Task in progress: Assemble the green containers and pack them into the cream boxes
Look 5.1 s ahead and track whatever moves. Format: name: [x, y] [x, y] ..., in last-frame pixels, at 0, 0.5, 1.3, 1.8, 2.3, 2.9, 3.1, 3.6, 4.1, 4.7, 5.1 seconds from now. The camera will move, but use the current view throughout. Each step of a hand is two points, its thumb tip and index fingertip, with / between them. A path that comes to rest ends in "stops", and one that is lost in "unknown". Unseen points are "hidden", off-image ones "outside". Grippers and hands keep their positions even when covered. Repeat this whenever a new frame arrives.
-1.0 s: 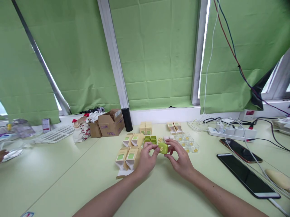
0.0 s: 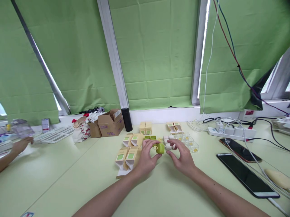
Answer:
green lid with loop: [160, 148] [156, 146] [155, 144] [155, 146] [156, 146] [156, 146] [156, 146] [159, 149] [160, 151] stops
small white insert: hidden hidden [172, 140] [169, 145] [169, 146] [169, 147] [167, 146] [165, 149] stops
left hand: [160, 154]/[160, 144] [158, 153]/[155, 142] [159, 151]/[153, 140] [160, 152]/[153, 142] [160, 152]/[153, 142] [159, 153]/[154, 142] [158, 153]/[154, 142] [160, 156]/[159, 145] [162, 157]/[161, 147] stops
right hand: [169, 150]/[168, 143] [178, 147]/[172, 144] [173, 141]/[173, 140] [171, 144]/[170, 146] [169, 149]/[170, 143] [166, 149]/[167, 146] [168, 150]/[167, 144] [165, 150]/[165, 148] [165, 150]/[165, 151] [165, 149]/[164, 150] [165, 150]/[163, 147]

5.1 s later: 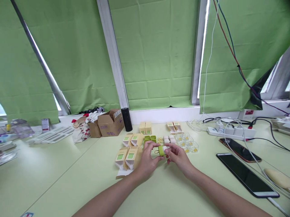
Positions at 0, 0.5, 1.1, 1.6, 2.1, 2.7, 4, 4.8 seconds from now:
green lid with loop: [161, 151] [161, 147] [160, 144] [161, 147] [160, 148] [160, 147] [160, 149] [163, 145]
left hand: [162, 157]/[160, 148] [161, 154]/[160, 142] [160, 151]/[159, 140] [163, 151]/[164, 144] [163, 150]/[163, 144] [163, 152]/[162, 145] [167, 152]/[163, 146] [166, 152]/[162, 144]

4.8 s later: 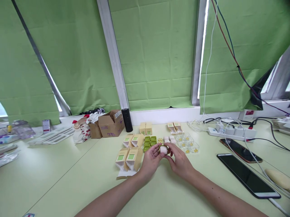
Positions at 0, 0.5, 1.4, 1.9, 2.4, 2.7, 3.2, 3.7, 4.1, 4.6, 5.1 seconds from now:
green lid with loop: [164, 146] [162, 149] [163, 151] [162, 150] [160, 146] [155, 143] [153, 142] stops
small white insert: [164, 150] [165, 146] [165, 146] [163, 146] [161, 146] [159, 146] [157, 144] stops
clear container base with yellow print: [187, 149] [187, 149] [187, 149] [187, 149] [187, 149] [185, 150] [183, 151] [168, 157] [166, 153] [167, 148] [166, 149]
left hand: [166, 153]/[162, 144] [157, 146]/[156, 142] [159, 154]/[166, 145] [162, 155]/[162, 142] [162, 150]/[160, 144] [158, 143]/[159, 147] [153, 140]/[159, 147] [153, 140]/[157, 146] stops
right hand: [167, 154]/[163, 145] [166, 150]/[166, 143] [167, 146]/[165, 146] [167, 147]/[166, 151] [166, 148]/[165, 153] [177, 150]/[176, 150] [190, 153]/[184, 152] [173, 163]/[167, 151] [168, 159]/[166, 150] [170, 147]/[168, 146] [166, 154]/[167, 145]

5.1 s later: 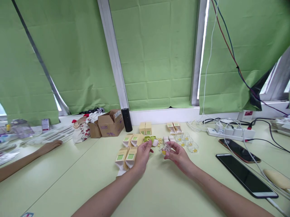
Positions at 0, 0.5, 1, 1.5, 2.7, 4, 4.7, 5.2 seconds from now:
green lid with loop: [151, 141] [154, 142] [156, 143] [158, 145] [160, 150] [163, 147] [166, 145] [164, 145]
small white insert: [155, 143] [158, 145] [160, 147] [160, 149] hidden hidden hidden hidden
clear container base with yellow print: [165, 149] [163, 152] [162, 152] [162, 152] [161, 155] [163, 153] [168, 149] [166, 148]
left hand: [152, 140]/[155, 146] [156, 142]/[157, 146] [159, 144]/[159, 146] [160, 146]/[160, 149] [162, 150]/[161, 148] [162, 151]/[160, 145] [160, 149]/[159, 144] [160, 148]/[159, 143]
right hand: [165, 153]/[167, 145] [164, 158]/[165, 147] [165, 154]/[164, 149] [165, 154]/[164, 148] [163, 158]/[162, 149] [166, 152]/[165, 144] [171, 145]/[167, 143] [171, 145]/[168, 142]

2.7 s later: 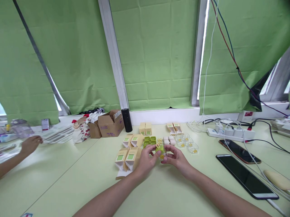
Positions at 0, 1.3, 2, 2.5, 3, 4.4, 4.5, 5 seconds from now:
green lid with loop: [160, 150] [163, 148] [166, 146] [164, 146] [163, 147] [162, 158] stops
clear container base with yellow print: [161, 156] [163, 153] [168, 149] [166, 149] [164, 152] [162, 164] stops
left hand: [162, 151]/[161, 148] [162, 152]/[160, 145] [160, 149]/[159, 144] [160, 149]/[159, 144] [163, 152]/[158, 142] [165, 165]/[165, 156] [165, 166]/[165, 157] [164, 159]/[163, 150]
right hand: [163, 158]/[163, 149] [166, 152]/[165, 145] [171, 146]/[167, 143] [171, 146]/[168, 143] [167, 150]/[168, 140] [177, 138]/[171, 138] [175, 135]/[171, 137] [168, 131]/[172, 136]

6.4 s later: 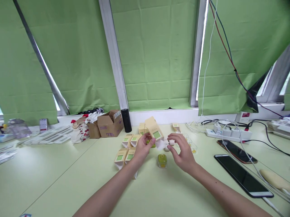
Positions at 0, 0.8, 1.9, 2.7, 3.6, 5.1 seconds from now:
cream box with green label: [154, 129] [163, 149] [155, 137] [161, 139] [161, 140] [162, 142]
left hand: [157, 138]/[154, 134] [154, 154]/[159, 149] [154, 146]/[153, 137] [157, 145]/[153, 141] [161, 152]/[159, 143] [160, 151]/[159, 145]
right hand: [170, 145]/[168, 140] [174, 153]/[167, 149] [172, 155]/[170, 145] [171, 154]/[164, 145] [171, 153]/[165, 144] [169, 152]/[165, 145]

